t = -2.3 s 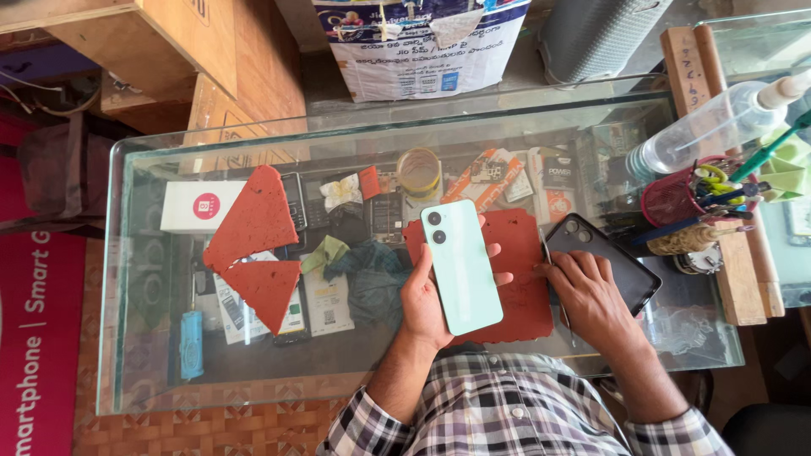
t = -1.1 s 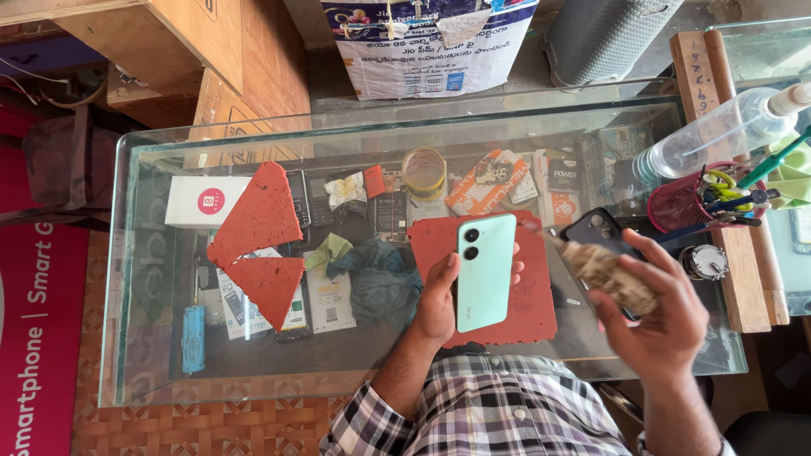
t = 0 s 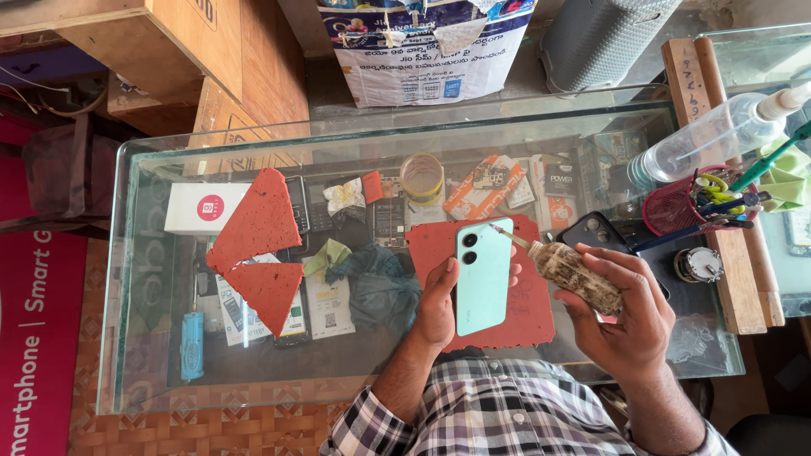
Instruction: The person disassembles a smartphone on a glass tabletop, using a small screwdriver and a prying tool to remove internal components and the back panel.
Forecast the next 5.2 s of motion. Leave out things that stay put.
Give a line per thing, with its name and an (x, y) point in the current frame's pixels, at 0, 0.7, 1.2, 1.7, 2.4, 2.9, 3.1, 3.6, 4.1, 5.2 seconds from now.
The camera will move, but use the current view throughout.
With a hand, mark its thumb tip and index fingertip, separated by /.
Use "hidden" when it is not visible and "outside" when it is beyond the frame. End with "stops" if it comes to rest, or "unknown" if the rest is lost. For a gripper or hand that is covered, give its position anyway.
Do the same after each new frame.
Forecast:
mint green smartphone: (483, 276) (474, 269) (458, 249) (465, 254) (446, 240) (435, 231) (438, 230) (438, 232) (454, 242) (498, 271)
stained needle-tip squeeze bottle: (575, 277) (583, 278) (575, 287) (580, 282) (573, 302) (575, 320) (553, 328) (552, 324) (567, 328) (564, 291)
left hand: (453, 257)/(496, 245) (436, 250)/(486, 229) (415, 232)/(461, 200) (423, 233)/(480, 212) (399, 223)/(452, 194) (382, 218)/(431, 185) (380, 221)/(430, 184) (381, 223)/(430, 185) (394, 220)/(455, 198) (444, 239)/(505, 230)
right hand: (553, 290)/(590, 259) (566, 288)/(598, 258) (556, 302)/(587, 269) (560, 298)/(595, 264) (558, 319)/(582, 283) (563, 338)/(584, 301) (538, 351)/(560, 309) (541, 344)/(561, 306) (554, 351)/(569, 311) (546, 313)/(574, 272)

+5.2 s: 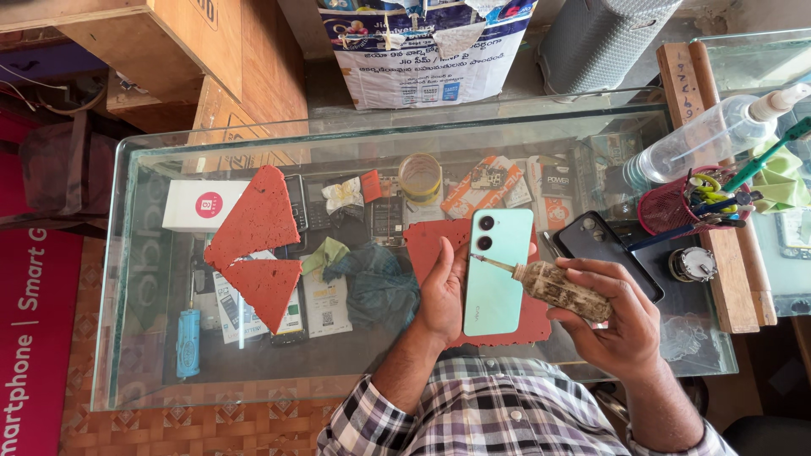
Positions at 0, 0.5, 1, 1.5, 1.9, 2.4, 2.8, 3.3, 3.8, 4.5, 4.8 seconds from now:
mint green smartphone: (497, 271) (504, 281) (500, 277) (486, 270) (468, 267) (471, 265) (470, 266) (468, 267) (468, 265) (482, 283) (483, 284)
stained needle-tip squeeze bottle: (563, 290) (584, 275) (600, 265) (679, 254) (747, 285) (721, 288) (709, 291) stops
thin metal prying tool: (563, 266) (563, 266) (563, 266) (563, 266) (563, 266) (563, 266) (563, 266) (568, 258) (579, 273) (616, 286) (603, 284)
left hand: (444, 239)/(504, 231) (450, 248)/(517, 247) (444, 246)/(515, 238) (434, 244)/(502, 233) (460, 255)/(473, 229) (463, 253)/(478, 228) (462, 253)/(476, 227) (458, 251)/(478, 229) (454, 248)/(477, 226) (487, 268)/(501, 252) (489, 270)/(503, 250)
right hand: (545, 312)/(573, 272) (560, 293)/(596, 254) (577, 285)/(617, 250) (666, 281)/(706, 263) (721, 292)/(786, 284) (687, 286)/(770, 298) (581, 293)/(593, 289) (571, 280)/(562, 273) (551, 272)/(548, 273) (540, 264)/(551, 257) (535, 263)/(540, 256)

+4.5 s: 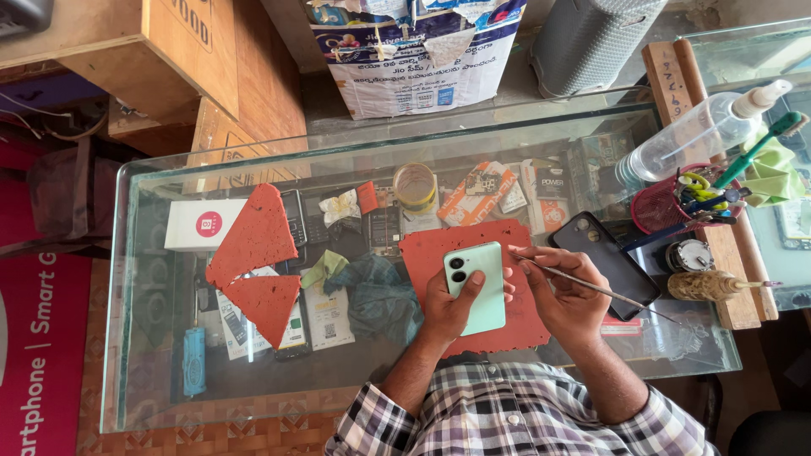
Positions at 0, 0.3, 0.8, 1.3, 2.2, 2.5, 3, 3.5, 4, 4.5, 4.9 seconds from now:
mint green smartphone: (475, 288) (476, 289) (476, 289) (477, 288) (478, 291) (476, 291) (469, 261) (477, 273) stops
thin metal prying tool: (593, 288) (583, 286) (562, 290) (559, 300) (580, 229) (576, 228) (583, 234) (579, 237) (576, 243) (577, 239) (573, 234)
left hand: (479, 273)/(493, 256) (481, 275)/(495, 254) (482, 275)/(493, 258) (489, 279)/(497, 267) (486, 281)/(497, 269) (484, 280)/(494, 270) (474, 255)/(456, 233) (474, 254)/(469, 241) stops
right hand: (531, 267)/(542, 259) (527, 265)/(531, 258) (522, 265)/(527, 262) (517, 259)/(526, 267) (523, 248)/(526, 245) (521, 251)/(524, 246) (529, 236)/(535, 233) (519, 242)/(530, 245) (517, 244)/(527, 243) stops

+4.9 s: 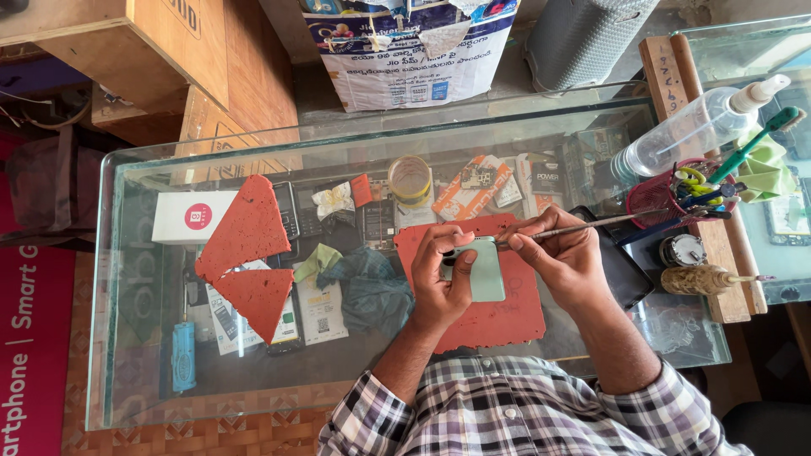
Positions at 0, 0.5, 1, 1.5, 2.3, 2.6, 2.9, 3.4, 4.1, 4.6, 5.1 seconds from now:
thin metal prying tool: (579, 228) (581, 234) (581, 232) (578, 255) (568, 241) (576, 250) (579, 231) (574, 232) (572, 232) (565, 222) (566, 224)
left hand: (472, 249)/(470, 237) (479, 256)/(486, 235) (468, 257)/(483, 234) (494, 252)/(479, 233) (488, 269)/(468, 233) (493, 263)/(481, 229) (497, 263)/(487, 228) (497, 263)/(486, 224) (498, 264)/(483, 230) (497, 271)/(485, 232) (499, 272)/(488, 233)
right hand: (516, 241)/(525, 240) (513, 238)/(520, 236) (508, 238)/(514, 233) (497, 247)/(506, 241) (492, 245)/(497, 240) (501, 244)/(508, 239) (505, 239)/(510, 234) (504, 238)/(509, 235) (502, 242)/(507, 239) stops

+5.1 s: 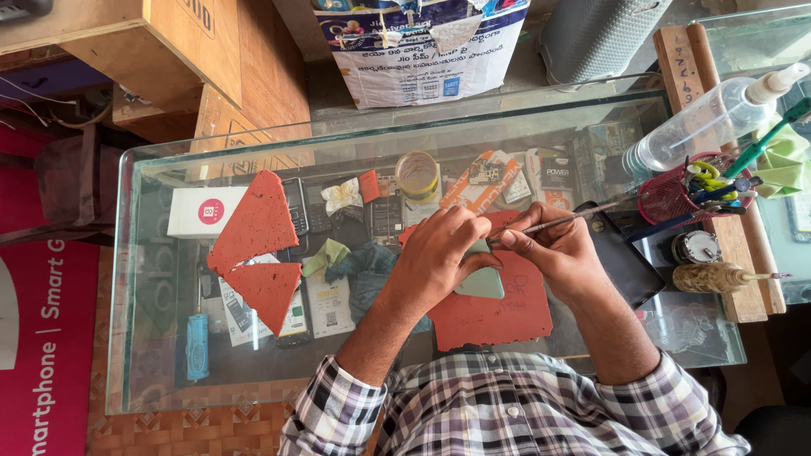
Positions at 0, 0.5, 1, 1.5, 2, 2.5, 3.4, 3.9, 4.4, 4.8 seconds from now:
thin metal prying tool: (568, 219) (575, 222) (571, 226) (571, 233) (567, 237) (566, 240) (565, 244) stops
left hand: (500, 266)/(488, 227) (497, 263)/(488, 231) (493, 268)/(477, 230) (492, 266)/(477, 233) (489, 270)/(474, 235) (490, 270)/(470, 235) (489, 270)/(471, 234) (487, 268)/(468, 232) (486, 266)/(469, 229) (478, 234)/(462, 233)
right hand: (507, 236)/(512, 237) (504, 239)/(510, 240) (496, 243)/(502, 239) (498, 244)/(505, 240) (496, 247)/(503, 245) (496, 248)/(504, 246) (498, 250)/(504, 249) stops

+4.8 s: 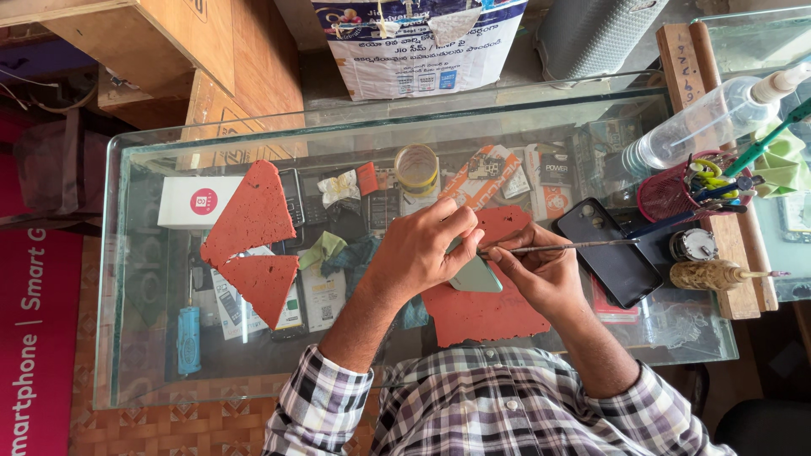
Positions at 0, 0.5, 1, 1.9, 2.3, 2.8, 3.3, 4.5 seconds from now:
thin metal prying tool: (564, 246) (562, 248) (562, 253) (564, 261) (569, 272) (574, 278) (570, 256) (587, 289)
left hand: (480, 232)/(464, 231) (472, 234)/(462, 230) (467, 238)/(460, 232) (460, 245)/(455, 237) (467, 245)/(462, 241) (483, 248)/(437, 210) (491, 261)/(462, 209) (482, 253)/(449, 197)
right hand: (497, 253)/(505, 251) (495, 256)/(500, 253) (496, 261)/(498, 256) (497, 268)/(496, 262) (505, 277)/(504, 271) (508, 275)/(510, 270) (514, 263)/(514, 257) (520, 277)/(523, 275)

